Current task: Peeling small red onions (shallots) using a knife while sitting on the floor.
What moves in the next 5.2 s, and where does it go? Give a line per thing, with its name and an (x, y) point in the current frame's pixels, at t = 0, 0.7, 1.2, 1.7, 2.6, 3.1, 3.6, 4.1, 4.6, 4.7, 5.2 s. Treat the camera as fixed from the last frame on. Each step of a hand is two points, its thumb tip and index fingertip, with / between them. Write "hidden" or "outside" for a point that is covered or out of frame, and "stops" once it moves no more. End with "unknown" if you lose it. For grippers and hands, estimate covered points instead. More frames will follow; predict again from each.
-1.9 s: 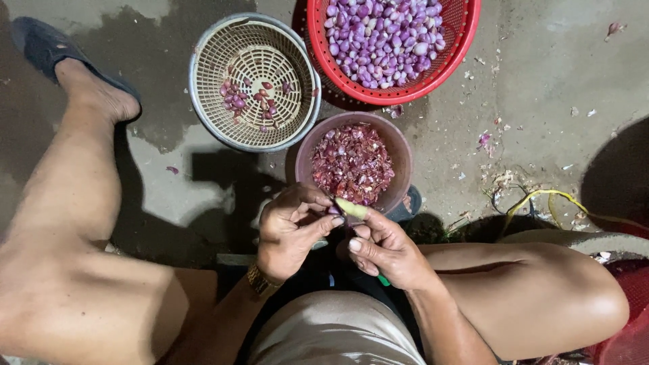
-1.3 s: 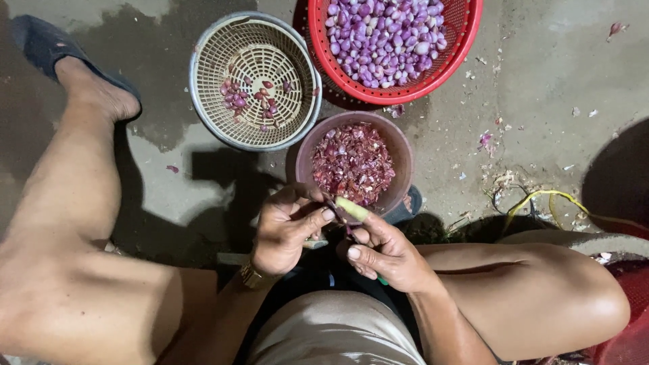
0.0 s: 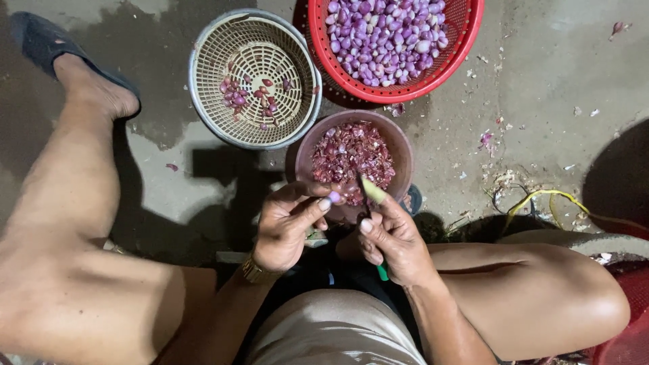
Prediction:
small knife with green handle: (371, 226) (367, 212) (364, 218) (362, 224) (352, 233) (363, 233) (355, 237) (363, 236) (353, 236) (356, 237) (359, 237)
small purple shallot: hidden hidden hidden (317, 173) (327, 208) (326, 198) (331, 209) stops
left hand: (328, 202)/(327, 189) (263, 115)/(265, 113) (276, 118)/(274, 108) (319, 179)/(319, 160) (336, 212)/(327, 209) (316, 194)/(327, 184) (336, 215)/(325, 204) (323, 201)/(326, 195) (335, 213)/(326, 200) (335, 212)/(328, 201) (330, 209)/(329, 197)
right hand: (364, 224)/(366, 182) (363, 203)/(363, 167) (357, 207)/(358, 170) (359, 223)/(356, 179) (351, 245)/(343, 200) (358, 239)/(352, 198) (352, 248)/(345, 202) (359, 240)/(353, 199) (354, 246)/(346, 200) (355, 244)/(348, 200) (356, 249)/(352, 197)

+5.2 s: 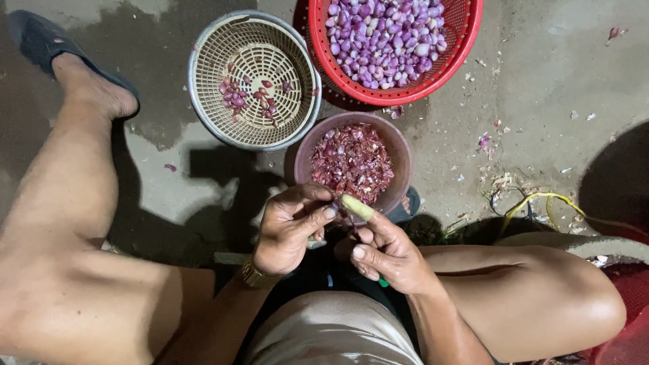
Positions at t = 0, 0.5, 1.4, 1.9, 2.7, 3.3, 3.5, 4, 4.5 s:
small knife with green handle: (359, 238) (364, 236) (355, 236) (363, 235) (359, 231) (365, 227) (360, 230) (367, 228) (357, 228)
left hand: (330, 210)/(329, 198) (332, 209)/(333, 199) (337, 211)/(330, 204) (336, 211)/(335, 202) (338, 200)/(332, 182) (340, 201)/(335, 191) (339, 202)/(333, 192) (337, 201)/(336, 191) (338, 204)/(331, 194)
right hand: (356, 250)/(352, 198) (361, 242)/(357, 195) (352, 246)/(347, 200) (357, 242)/(354, 201) (353, 239)/(353, 188) (360, 232)/(358, 190) (355, 242)/(354, 193) (361, 231)/(358, 190) (354, 240)/(353, 191)

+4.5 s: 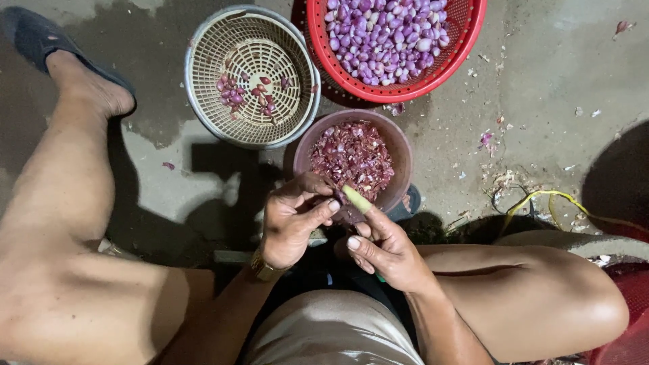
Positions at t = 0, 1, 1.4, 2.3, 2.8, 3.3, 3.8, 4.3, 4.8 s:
small knife with green handle: (356, 228) (368, 215) (359, 218) (338, 294) (323, 354) outside (378, 356) (404, 317) (382, 290)
small pinkish-purple shallot: hidden hidden hidden (298, 224) (298, 304) (319, 344) (359, 308) (373, 264) (361, 264)
left hand: (336, 203)/(329, 194) (265, 80)/(265, 78) (277, 107)/(271, 99) (294, 228)/(289, 204) (299, 311)/(291, 284) (326, 352)/(314, 331) (357, 313)/(349, 296) (373, 272)/(369, 250) (365, 270)/(358, 259)
right hand: (353, 240)/(352, 191) (361, 211)/(362, 172) (350, 213)/(351, 176) (326, 286)/(317, 225) outside/(312, 310) outside/(332, 343) (373, 355)/(365, 320) (391, 303)/(393, 267) (381, 308)/(379, 260)

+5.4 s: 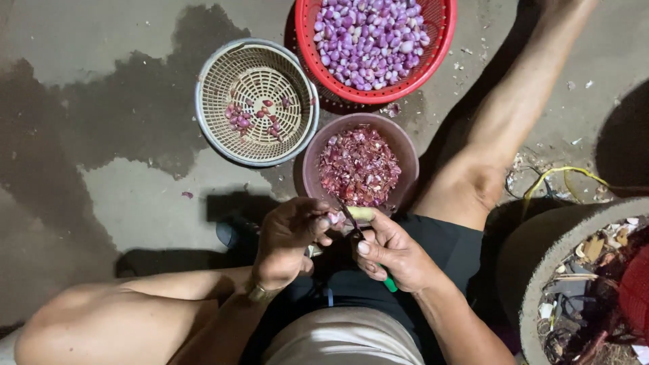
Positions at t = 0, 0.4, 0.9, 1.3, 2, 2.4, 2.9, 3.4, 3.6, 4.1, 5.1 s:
small knife with green handle: (364, 241) (364, 239) (344, 239) (356, 245) (360, 241) (347, 238) (361, 239) (355, 243) (359, 244) (352, 244) (365, 219)
small pinkish-purple shallot: (333, 218) (322, 214) (324, 219) (327, 219) (327, 217) (325, 218) (330, 216) (327, 216) (326, 217) (326, 216) (353, 147)
left hand: (327, 217)/(324, 206) (321, 221)/(317, 205) (324, 221)/(318, 212) (326, 220)/(321, 212) (327, 218)/(324, 207) (327, 221)/(319, 215) (327, 221)/(326, 208) (324, 223)/(320, 209) (324, 221)/(320, 205) (326, 222)/(322, 203) (344, 142)/(336, 125)
right hand: (361, 246)/(350, 211) (357, 240)/(349, 196) (349, 255)/(335, 213) (353, 255)/(339, 210) (355, 246)/(341, 206) (351, 255)/(337, 212) (358, 243)/(345, 205) (354, 253)/(341, 203) (357, 246)/(341, 211) (353, 251)/(338, 212) (365, 207)/(356, 182)

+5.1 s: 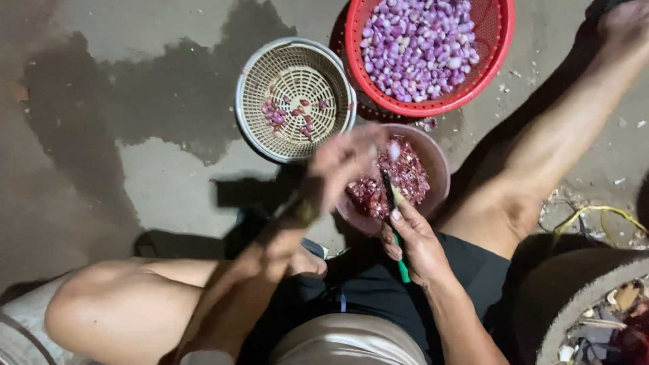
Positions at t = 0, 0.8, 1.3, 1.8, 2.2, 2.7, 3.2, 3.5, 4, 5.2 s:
small knife with green handle: (394, 225) (394, 231) (396, 234) (379, 241) (381, 240) (399, 242) (382, 245) (384, 243) (381, 244) (387, 251)
small reddish-purple shallot: hidden hidden (353, 191) (353, 220) (356, 225) (356, 211) (363, 223) stops
left hand: (385, 145)/(378, 126) (300, 117)/(298, 111) (349, 193)/(354, 180) (356, 224)/(352, 211) (361, 229)/(354, 219) (356, 200)/(357, 201) (359, 233)/(356, 211) (371, 223)/(362, 214) (363, 221)/(355, 209) (364, 220)/(358, 211)
right hand: (396, 213)/(390, 186) (380, 223)/(386, 186) (394, 230)/(388, 197) (381, 259)/(373, 217) (381, 255)/(372, 216) (392, 241)/(392, 195) (385, 259)/(378, 217) (385, 251)/(375, 217) (384, 260)/(380, 215) (383, 253)/(376, 214)

